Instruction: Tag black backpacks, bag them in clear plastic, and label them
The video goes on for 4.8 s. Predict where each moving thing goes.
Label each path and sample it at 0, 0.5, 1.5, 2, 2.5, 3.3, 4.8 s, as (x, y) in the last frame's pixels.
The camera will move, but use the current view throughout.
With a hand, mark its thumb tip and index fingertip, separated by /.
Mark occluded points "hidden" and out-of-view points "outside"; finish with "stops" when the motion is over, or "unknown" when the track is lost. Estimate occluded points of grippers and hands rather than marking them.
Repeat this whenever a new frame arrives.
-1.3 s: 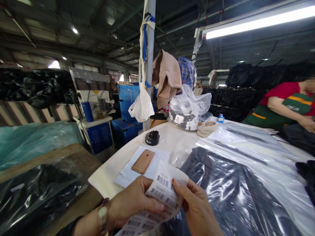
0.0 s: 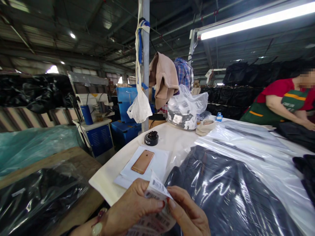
barcode label sheet: (155, 210) (156, 211) (140, 176) (141, 166) stops
small barcode sticker: (157, 186) (159, 187) (223, 195) (255, 199) (237, 187) (230, 162) (220, 169)
left hand: (168, 208)/(171, 207) (169, 209)/(172, 208) (170, 150)/(168, 146) (251, 192)/(241, 198) (233, 181)/(228, 185) (227, 178)/(230, 176) (233, 201)/(230, 188)

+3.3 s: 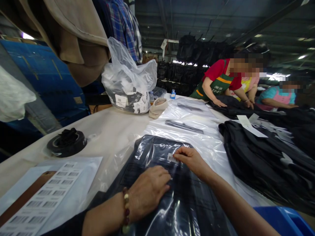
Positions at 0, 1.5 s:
small barcode sticker: (173, 158) (166, 163)
left hand: (168, 186)/(172, 179) (175, 210)/(174, 188)
right hand: (174, 156)/(176, 159) (167, 161)/(168, 165)

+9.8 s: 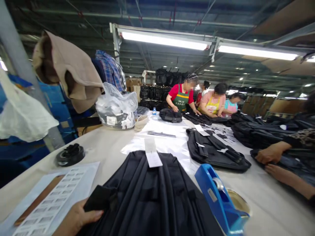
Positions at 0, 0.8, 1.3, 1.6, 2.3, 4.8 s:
black backpack: (150, 200) (150, 179) (150, 178) (150, 178) (150, 178) (152, 167)
paper hang tag: (153, 154) (149, 158) (147, 154) (146, 156) (149, 156) (146, 155)
left hand: (101, 218)/(103, 212) (147, 153)/(143, 150) (150, 152)/(146, 150) (149, 152)/(147, 151) (146, 154)/(146, 156) (156, 153)/(154, 156)

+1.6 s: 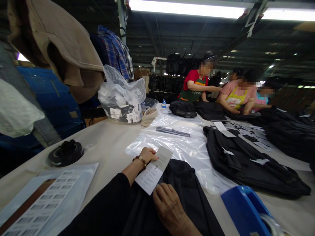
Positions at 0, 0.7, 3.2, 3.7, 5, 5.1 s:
black backpack: (160, 205) (160, 205) (162, 187) (154, 177) stops
paper hang tag: (155, 170) (158, 177) (155, 174) stops
left hand: (157, 156)/(156, 155) (153, 163)/(154, 165) (167, 158)/(164, 161) (172, 166)/(168, 165) (158, 150)/(158, 138) (158, 149)/(158, 140)
right hand: (157, 196)/(152, 193) (164, 211)/(156, 202) (254, 185)/(266, 201) (165, 160)/(161, 155) (162, 153)/(167, 153) (162, 154)/(167, 153)

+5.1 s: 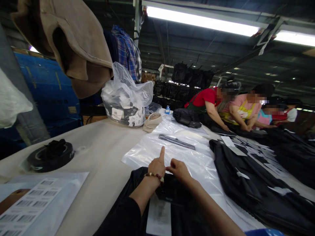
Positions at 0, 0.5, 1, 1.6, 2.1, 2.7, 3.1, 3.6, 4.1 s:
black backpack: (161, 208) (161, 208) (161, 208) (161, 208) (161, 208) (161, 208) (161, 208) (164, 232) (162, 232)
clear plastic bag: (172, 157) (172, 157) (173, 157) (172, 158) (172, 159) (170, 159) (170, 161) (170, 159) (169, 176)
left hand: (161, 162)/(162, 150) (159, 159)/(159, 163) (149, 155)/(146, 159) (125, 150)/(125, 149) (121, 149)/(122, 150) (128, 167)/(123, 177) (124, 173)/(120, 186) (131, 180)/(127, 184) (112, 198)/(107, 198)
right hand: (166, 168)/(172, 169) (178, 169)/(175, 167) (199, 170)/(194, 169) (210, 188)/(206, 180) (216, 185)/(216, 191) (219, 199)/(218, 201) (220, 211)/(217, 211) (208, 223)/(207, 216) outside

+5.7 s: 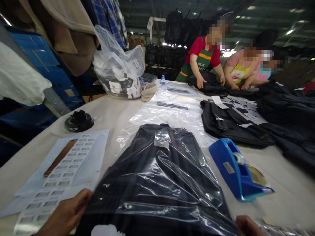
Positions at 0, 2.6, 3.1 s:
black backpack: (160, 187) (159, 160) (152, 164)
paper hang tag: (162, 140) (155, 118) (147, 121)

